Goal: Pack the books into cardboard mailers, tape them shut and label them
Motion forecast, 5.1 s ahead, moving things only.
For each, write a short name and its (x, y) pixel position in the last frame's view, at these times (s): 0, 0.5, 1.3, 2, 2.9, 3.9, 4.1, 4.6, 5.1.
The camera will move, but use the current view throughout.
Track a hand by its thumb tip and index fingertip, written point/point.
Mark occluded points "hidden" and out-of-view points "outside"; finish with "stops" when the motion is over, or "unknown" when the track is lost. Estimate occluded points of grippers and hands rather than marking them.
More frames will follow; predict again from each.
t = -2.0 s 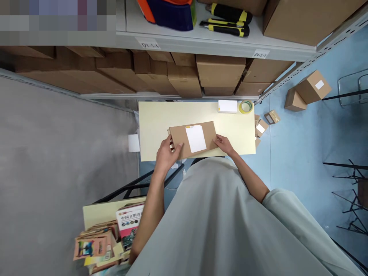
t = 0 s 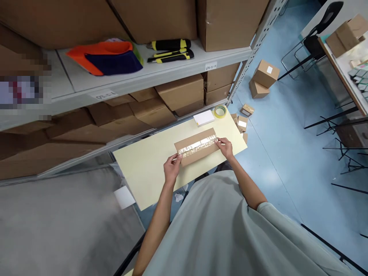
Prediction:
taped cardboard box with white label: (197, 147) (210, 139) (267, 111) (245, 110) stops
white and pink paperback book: outside outside outside outside outside outside outside (174, 226) (146, 200)
left hand: (180, 154)/(179, 154) (197, 146)/(192, 148) (262, 103)/(260, 100) (232, 142)/(227, 142) outside outside outside (177, 243)/(179, 240) (151, 222)/(154, 216)
right hand: (214, 139)/(214, 138) (227, 132)/(224, 132) (268, 124)/(266, 124) (245, 125)/(242, 127) outside/(161, 274) unknown

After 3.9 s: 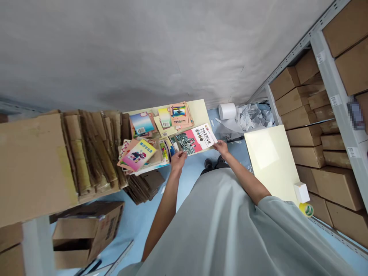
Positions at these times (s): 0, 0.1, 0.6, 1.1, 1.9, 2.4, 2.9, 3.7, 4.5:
white and pink paperback book: (194, 140) (201, 140) (244, 165) (276, 157) (285, 174) (281, 172) (279, 172) (286, 175) (291, 180)
left hand: (188, 149)/(188, 151) (193, 150)/(192, 151) (245, 170)/(242, 170) (292, 171)/(284, 167) (295, 169)/(286, 162) (287, 163)/(281, 160) (287, 164)/(281, 161) (299, 184)/(292, 176) unknown

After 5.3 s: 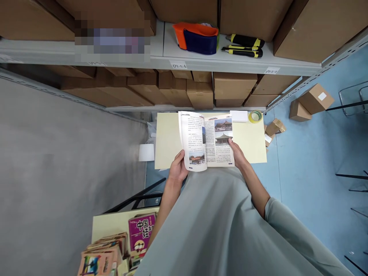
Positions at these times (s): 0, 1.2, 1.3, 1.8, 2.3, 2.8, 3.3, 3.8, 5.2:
left hand: (184, 149)/(188, 147) (188, 154)/(189, 152) (188, 153)/(190, 151) (188, 153)/(190, 151) (190, 155)/(190, 154) (189, 152)/(192, 153) (189, 152)/(192, 152) (187, 152)/(192, 150) (193, 153)/(194, 152)
right hand: (229, 138)/(220, 143) (226, 141)/(221, 145) (227, 140)/(221, 145) (227, 139)/(220, 143) (227, 139)/(219, 142) (227, 140)/(219, 141) (230, 136)/(219, 140) (227, 140)/(222, 148) (229, 140)/(229, 148)

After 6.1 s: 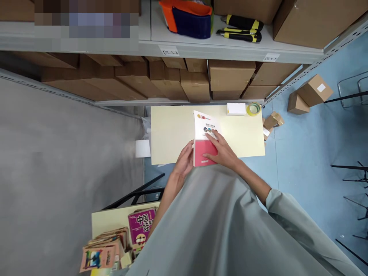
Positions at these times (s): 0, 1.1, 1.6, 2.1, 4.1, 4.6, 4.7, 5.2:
white and pink paperback book: (205, 140) (216, 134) (215, 134) (207, 137) (156, 129) (150, 128) (150, 128) (162, 134)
right hand: (201, 156)/(204, 134) (227, 133)/(213, 135) unknown

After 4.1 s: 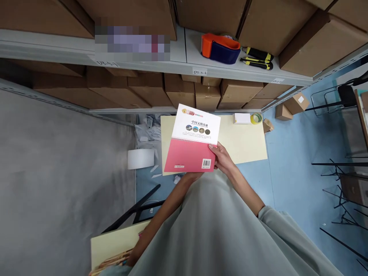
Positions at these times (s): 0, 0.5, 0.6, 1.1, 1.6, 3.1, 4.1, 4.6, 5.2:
white and pink paperback book: (193, 140) (190, 139) (190, 139) (200, 144) (203, 147) (200, 146) (181, 137) (178, 132) (177, 131)
translucent white foam sheet: hidden hidden hidden hidden hidden hidden (174, 154) (174, 154) (181, 150)
right hand: (209, 144)/(204, 141) (204, 144)/(201, 140) (202, 145)/(200, 140) (211, 148)/(209, 142) (215, 146)/(214, 144) (213, 153)/(213, 149) unknown

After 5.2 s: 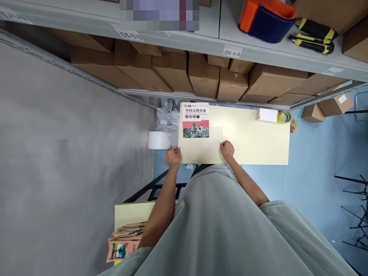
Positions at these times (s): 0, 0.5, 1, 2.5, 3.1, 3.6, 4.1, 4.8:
translucent white foam sheet: (200, 144) (201, 146) (198, 148) (251, 147) (248, 144) (242, 145) (231, 145) (226, 145)
left hand: (178, 148)/(179, 148) (177, 149)/(177, 148) (174, 150)/(176, 149) (234, 149)/(231, 149) (236, 147)/(236, 145) (226, 148)/(222, 142) (218, 154)/(214, 145) unknown
right hand: (221, 144)/(222, 145) (223, 143)/(223, 143) (220, 147)/(220, 149) (294, 154)/(295, 156) (280, 146)/(282, 149) (268, 145)/(269, 139) (234, 158)/(230, 149) (205, 139)/(203, 132)

